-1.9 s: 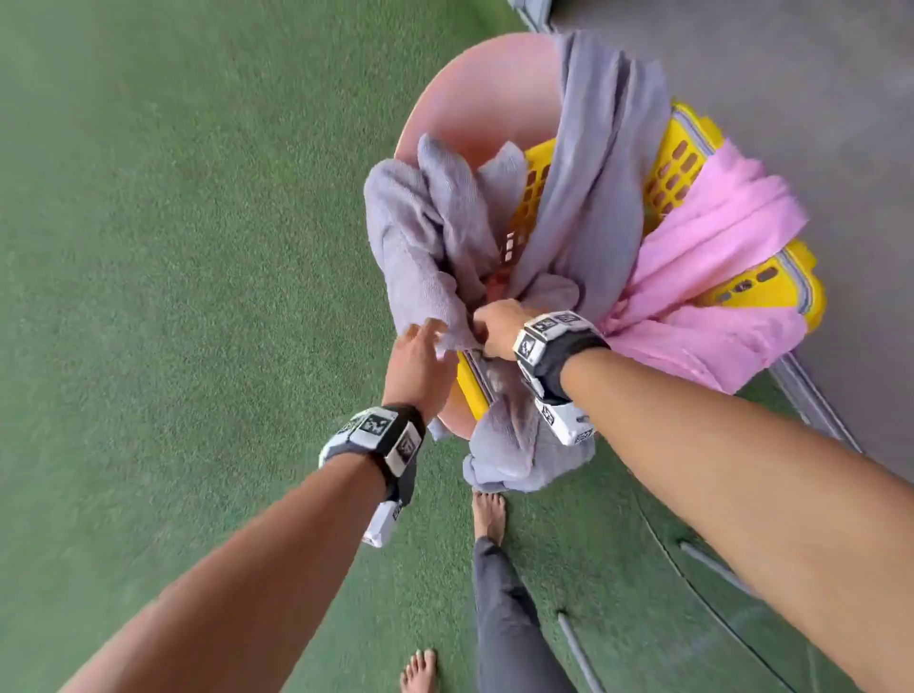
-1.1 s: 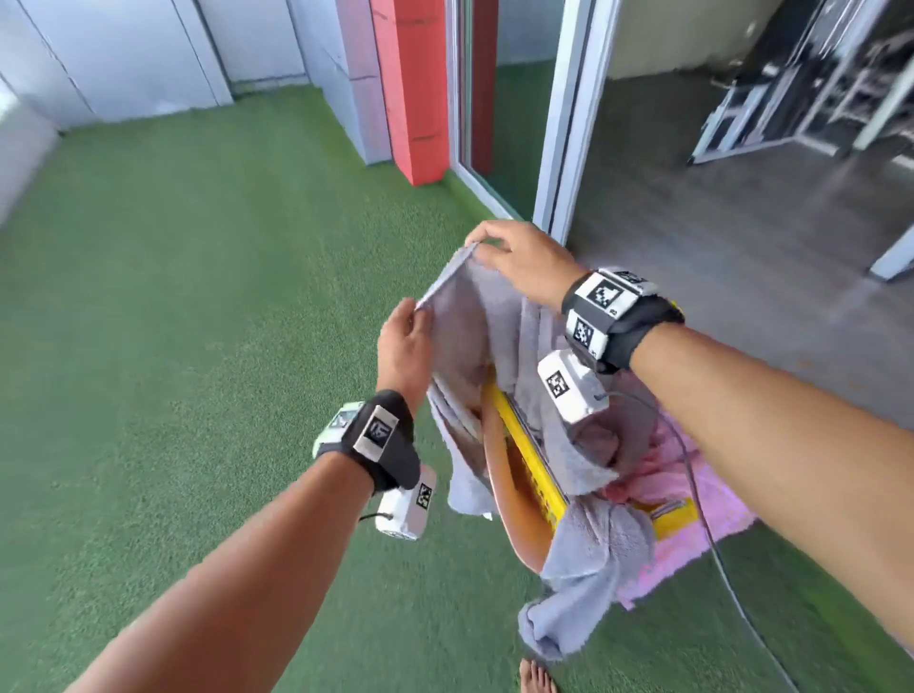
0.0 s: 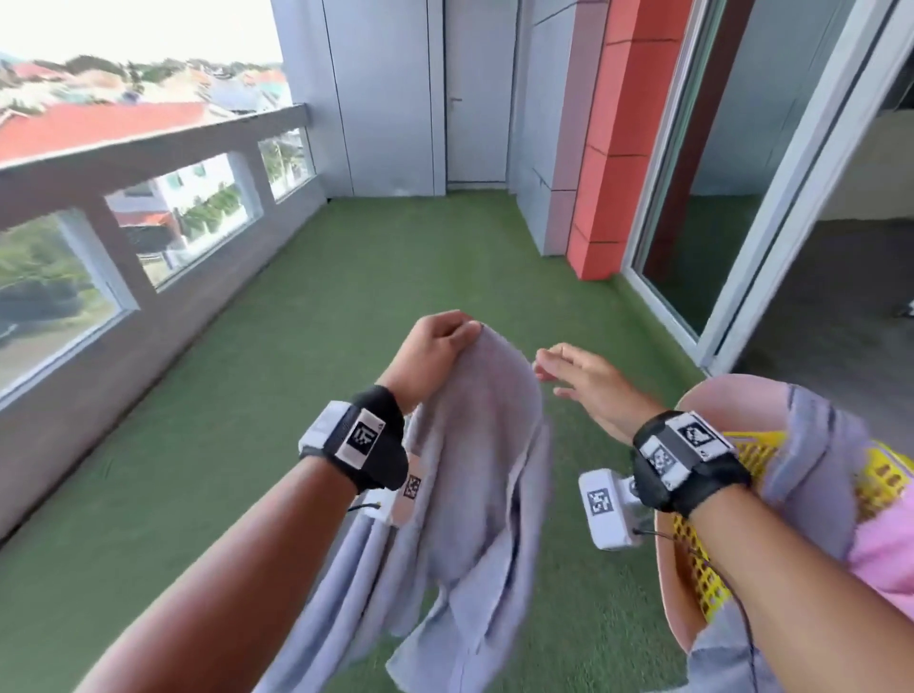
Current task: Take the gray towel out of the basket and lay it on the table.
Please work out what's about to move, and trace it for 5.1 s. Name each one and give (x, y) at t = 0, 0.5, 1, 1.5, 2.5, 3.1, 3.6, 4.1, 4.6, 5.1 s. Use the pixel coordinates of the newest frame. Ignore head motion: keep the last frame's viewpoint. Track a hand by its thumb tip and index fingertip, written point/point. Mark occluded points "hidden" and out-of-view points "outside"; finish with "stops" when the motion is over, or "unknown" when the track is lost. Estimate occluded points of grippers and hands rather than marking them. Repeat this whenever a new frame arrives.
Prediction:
large gray towel: (457, 507) (488, 554) (542, 533) (555, 512) (569, 498) (579, 483) (565, 488) (606, 499) (611, 480) (557, 544)
left hand: (479, 327)/(477, 350) (515, 369)/(504, 390) (553, 372)/(525, 401) (587, 365)/(556, 401) (581, 329)/(566, 359) (581, 354)/(567, 376) (582, 337)/(587, 342) (590, 371)/(592, 369) (570, 352)/(563, 360) (622, 375)/(601, 397)
right hand: (531, 353)/(534, 371) (511, 390)/(504, 401) (537, 415)/(537, 437) (604, 356)/(590, 359) (581, 374)/(568, 381) (666, 308)/(660, 319) (587, 373)/(583, 386) (650, 325)/(637, 352) (695, 321)/(692, 341) (625, 380)/(615, 375)

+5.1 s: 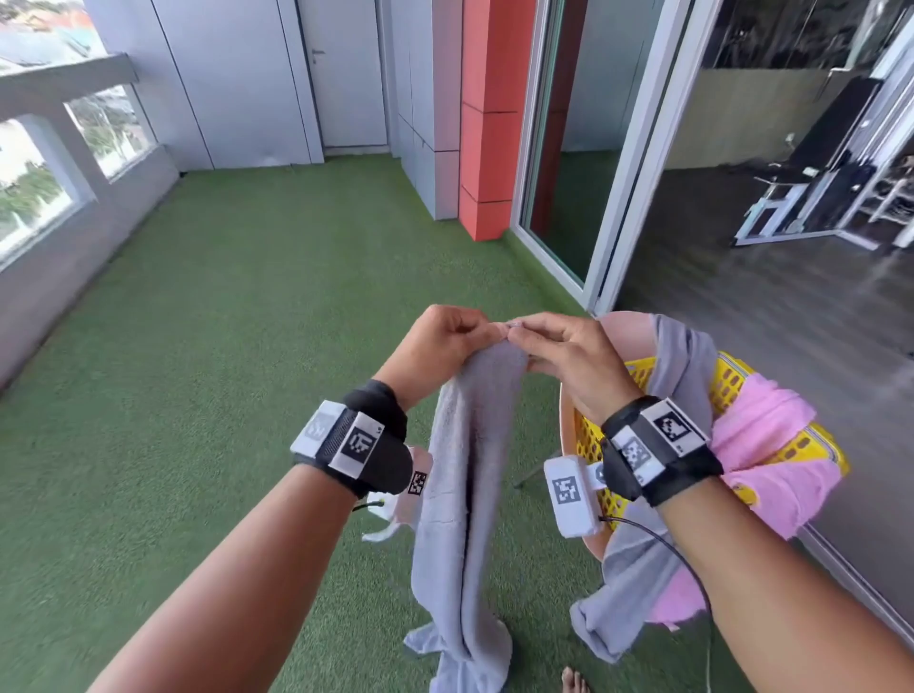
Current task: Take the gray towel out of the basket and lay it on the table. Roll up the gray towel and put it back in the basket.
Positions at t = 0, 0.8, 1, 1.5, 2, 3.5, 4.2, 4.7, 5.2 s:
large gray towel: (466, 507) (510, 496) (567, 476) (719, 577) outside outside hidden hidden hidden
left hand: (506, 327)/(490, 353) (541, 344)/(511, 377) (574, 366)/(532, 403) (822, 450)/(744, 469) outside unknown
right hand: (510, 333)/(500, 329) (525, 376)/(538, 393) (675, 305)/(672, 327) outside/(877, 457) outside outside unknown

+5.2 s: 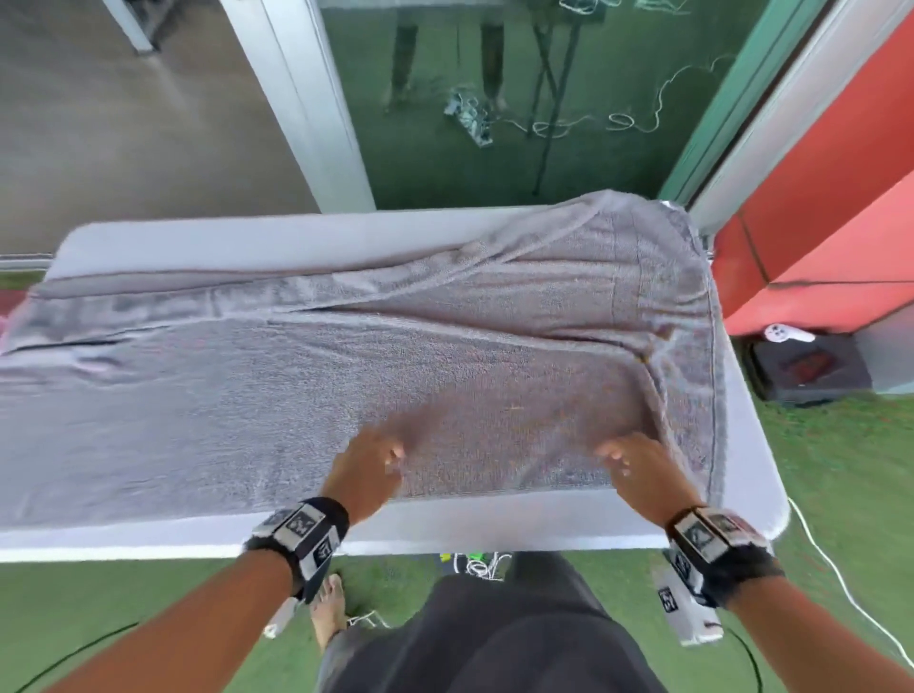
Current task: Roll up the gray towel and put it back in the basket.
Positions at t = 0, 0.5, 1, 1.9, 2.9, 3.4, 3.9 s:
large gray towel: (386, 372) (371, 387) (385, 390) (337, 422) (189, 421) (157, 439) (149, 383)
left hand: (400, 465)/(405, 459) (332, 498)/(340, 487) (319, 492)/(329, 483) (116, 559)/(137, 512) outside outside unknown
right hand: (616, 469)/(597, 451) (628, 490)/(618, 476) (629, 512)/(618, 505) (257, 550)/(259, 525) (91, 560)/(90, 532) (76, 561)/(78, 562) unknown

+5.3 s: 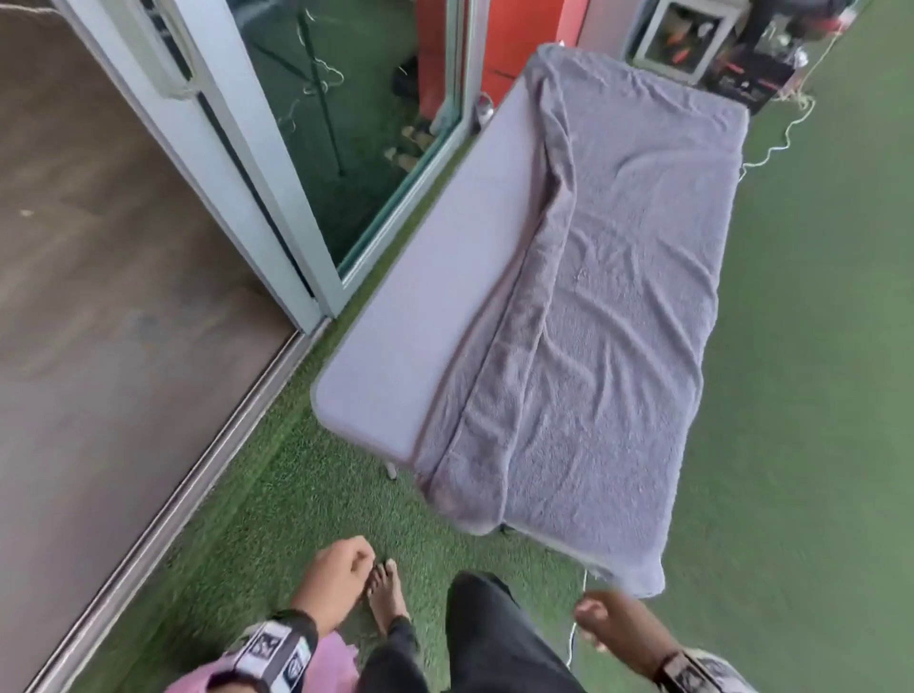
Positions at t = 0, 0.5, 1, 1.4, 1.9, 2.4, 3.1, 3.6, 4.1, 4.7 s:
large gray towel: (607, 286) (600, 306) (599, 290) (560, 285) (548, 288) stops

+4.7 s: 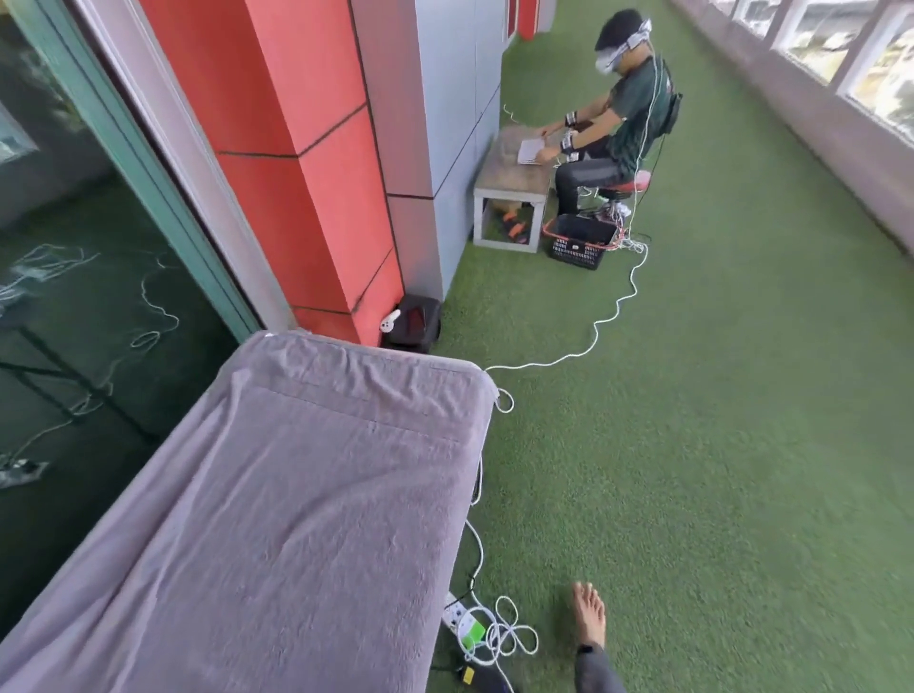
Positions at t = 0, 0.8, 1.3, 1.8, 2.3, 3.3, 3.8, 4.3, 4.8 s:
large gray towel: (278, 543) (278, 543) (278, 543) (278, 543) hidden hidden (269, 460) (273, 441) (276, 415)

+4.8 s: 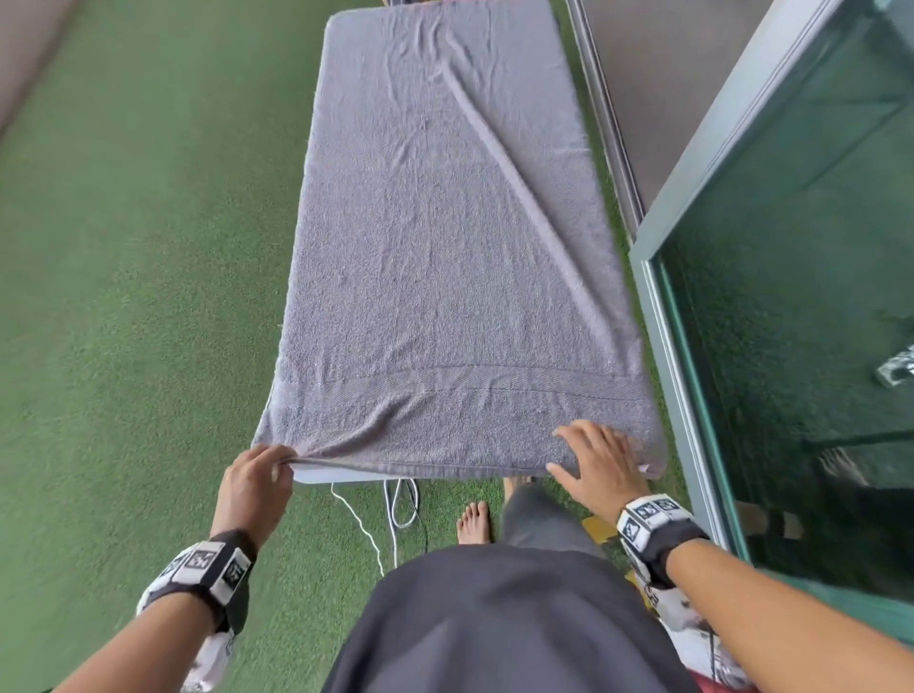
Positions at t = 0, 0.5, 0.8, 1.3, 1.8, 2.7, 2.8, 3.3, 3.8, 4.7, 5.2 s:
large gray towel: (454, 250) (447, 270) (443, 272) (458, 258) (454, 258) (453, 232) stops
left hand: (283, 474)/(294, 462) (265, 475)/(274, 467) (271, 484)/(278, 479) (288, 481)/(296, 473) (291, 454)/(297, 458) (297, 481)/(308, 454) (294, 472)/(308, 451) (293, 437)/(291, 421) (299, 456)/(308, 430) (313, 455)/(322, 425) (312, 450)/(322, 427)
right hand: (550, 474)/(557, 440) (386, 458)/(380, 449) (514, 452)/(504, 449) (672, 477)/(656, 463) (658, 437)/(649, 451) (638, 450)/(624, 433) (636, 447)/(624, 432) (641, 433)/(640, 415) (645, 443)/(634, 421) (606, 450)/(607, 428) (623, 436)/(612, 441)

